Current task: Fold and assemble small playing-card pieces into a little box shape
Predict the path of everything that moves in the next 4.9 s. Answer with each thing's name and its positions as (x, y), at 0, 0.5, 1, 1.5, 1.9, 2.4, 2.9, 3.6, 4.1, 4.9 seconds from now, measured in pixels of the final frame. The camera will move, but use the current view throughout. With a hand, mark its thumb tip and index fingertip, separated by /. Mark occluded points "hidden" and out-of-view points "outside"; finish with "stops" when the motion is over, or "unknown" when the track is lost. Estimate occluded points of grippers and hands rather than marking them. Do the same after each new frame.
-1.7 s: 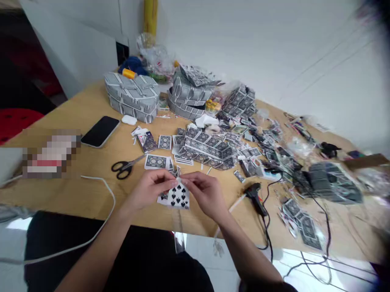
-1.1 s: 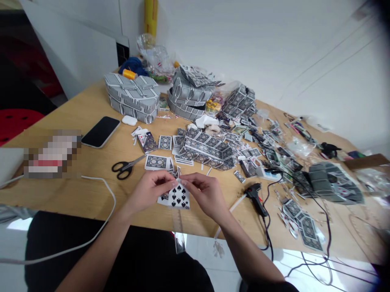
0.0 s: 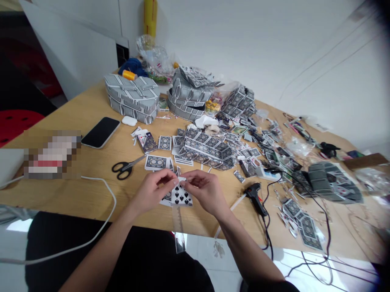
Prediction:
spade playing-card piece: (181, 194) (183, 191) (183, 190) (185, 190) (183, 188) (183, 192) (180, 185) (179, 181) (179, 179) (177, 189)
left hand: (178, 180)/(176, 185) (179, 182)/(174, 191) (176, 181)/(171, 190) (177, 183)/(171, 193) (174, 182)/(169, 191) (178, 182)/(172, 190) (175, 179)/(175, 179) (177, 180)/(177, 177) (181, 186)/(177, 188) (178, 180)/(169, 192)
right hand: (178, 184)/(180, 178) (181, 181)/(182, 176) (183, 178)/(183, 175) (182, 179)/(183, 175) (184, 176)/(182, 175) (180, 182)/(183, 176) (184, 178)/(183, 175) (181, 182)/(183, 175) (183, 180)/(188, 173) (177, 189)/(188, 204)

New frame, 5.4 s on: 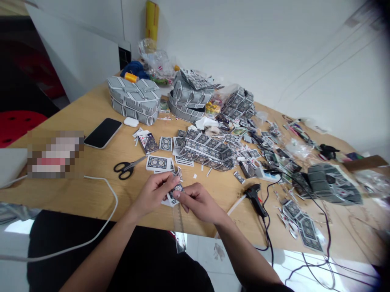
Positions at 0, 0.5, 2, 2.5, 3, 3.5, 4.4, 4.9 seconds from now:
spade playing-card piece: (175, 192) (175, 187) (181, 206) (152, 178) (162, 180) (169, 181) (173, 178) (167, 172)
folded patterned playing-card piece: (179, 173) (179, 173) (179, 173) (181, 173) (182, 177) (181, 181) (182, 181) (182, 176)
left hand: (180, 177)/(168, 191) (177, 179)/(167, 196) (187, 206)/(170, 221) (156, 177)/(159, 175) (172, 175)/(163, 177) (176, 179)/(170, 178) (178, 180)/(176, 177) (170, 172)/(171, 171)
right hand: (172, 196)/(188, 213) (181, 185)/(190, 211) (181, 191)/(190, 209) (173, 181)/(180, 162) (174, 183)/(176, 167) (177, 180)/(179, 172) (175, 182)/(183, 181) (181, 175)/(186, 179)

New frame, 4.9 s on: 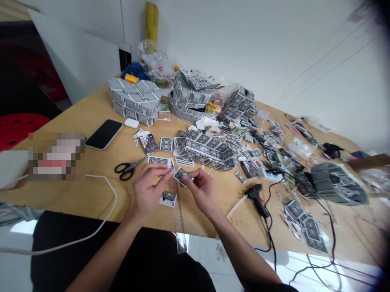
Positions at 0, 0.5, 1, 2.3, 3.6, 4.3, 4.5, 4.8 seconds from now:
spade playing-card piece: (167, 173) (181, 173) (182, 175) (185, 176) (183, 199) (181, 199) (183, 195) (184, 190)
folded patterned playing-card piece: (168, 199) (168, 199) (168, 199) (168, 199) (175, 195) (174, 197) (175, 194) hidden
left hand: (170, 173)/(171, 172) (181, 181)/(185, 175) (177, 178)/(183, 174) (174, 187)/(172, 180) (180, 197)/(177, 189) (181, 197)/(175, 191) (180, 194)/(174, 190) (187, 199)/(186, 176)
right hand: (181, 175)/(186, 180) (183, 176)/(188, 178) (182, 177)/(179, 179) (188, 174)/(189, 176) (177, 198)/(172, 191) (186, 193)/(178, 193) (185, 186)/(178, 193) (186, 177)/(177, 183)

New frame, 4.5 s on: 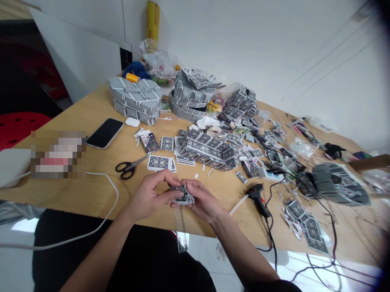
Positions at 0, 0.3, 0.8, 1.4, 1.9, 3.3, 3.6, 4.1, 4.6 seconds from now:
spade playing-card piece: (184, 195) (185, 189) (187, 184) (185, 187) (183, 189) (173, 202) (164, 203) stops
left hand: (181, 193)/(175, 189) (188, 198)/(187, 175) (187, 193)/(184, 189) (184, 192)/(180, 198) (185, 194)/(183, 197) (165, 202)/(169, 204) (153, 204)/(161, 203) (151, 210)/(163, 204) (159, 207)/(166, 205)
right hand: (186, 185)/(180, 192) (187, 176)/(178, 182) (192, 174)/(184, 182) (187, 184)/(189, 193) (186, 187)/(188, 195) (170, 205)/(178, 201) (164, 206)/(166, 204) (165, 204)/(166, 207) (167, 205)/(167, 208)

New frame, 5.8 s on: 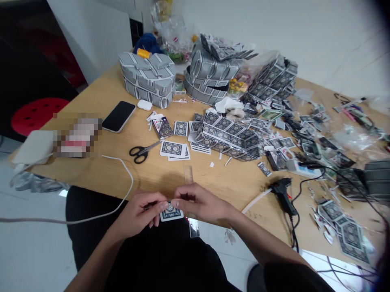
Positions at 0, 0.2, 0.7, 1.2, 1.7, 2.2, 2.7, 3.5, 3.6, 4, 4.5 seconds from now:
spade playing-card piece: (171, 212) (171, 208) (170, 190) (169, 186) (171, 183) (174, 188) (176, 196) (177, 194) (177, 194) (177, 196) (178, 191)
left hand: (167, 203)/(166, 215) (168, 201)/(169, 211) (163, 192)/(166, 189) (168, 189)/(163, 184) (169, 185)/(166, 182) (176, 199)/(169, 170) (178, 212)/(177, 183) (178, 205)/(174, 182) (178, 206)/(174, 182) (179, 208)/(176, 184) (178, 200)/(178, 180)
right hand: (169, 208)/(180, 212) (169, 206)/(182, 210) (172, 189)/(175, 195) (175, 188)/(171, 186) (176, 183)/(175, 180) (176, 185)/(176, 177) (176, 193)/(177, 184) (176, 194)/(174, 192) (176, 195)/(173, 193) (176, 199)/(174, 198) (176, 190)/(176, 192)

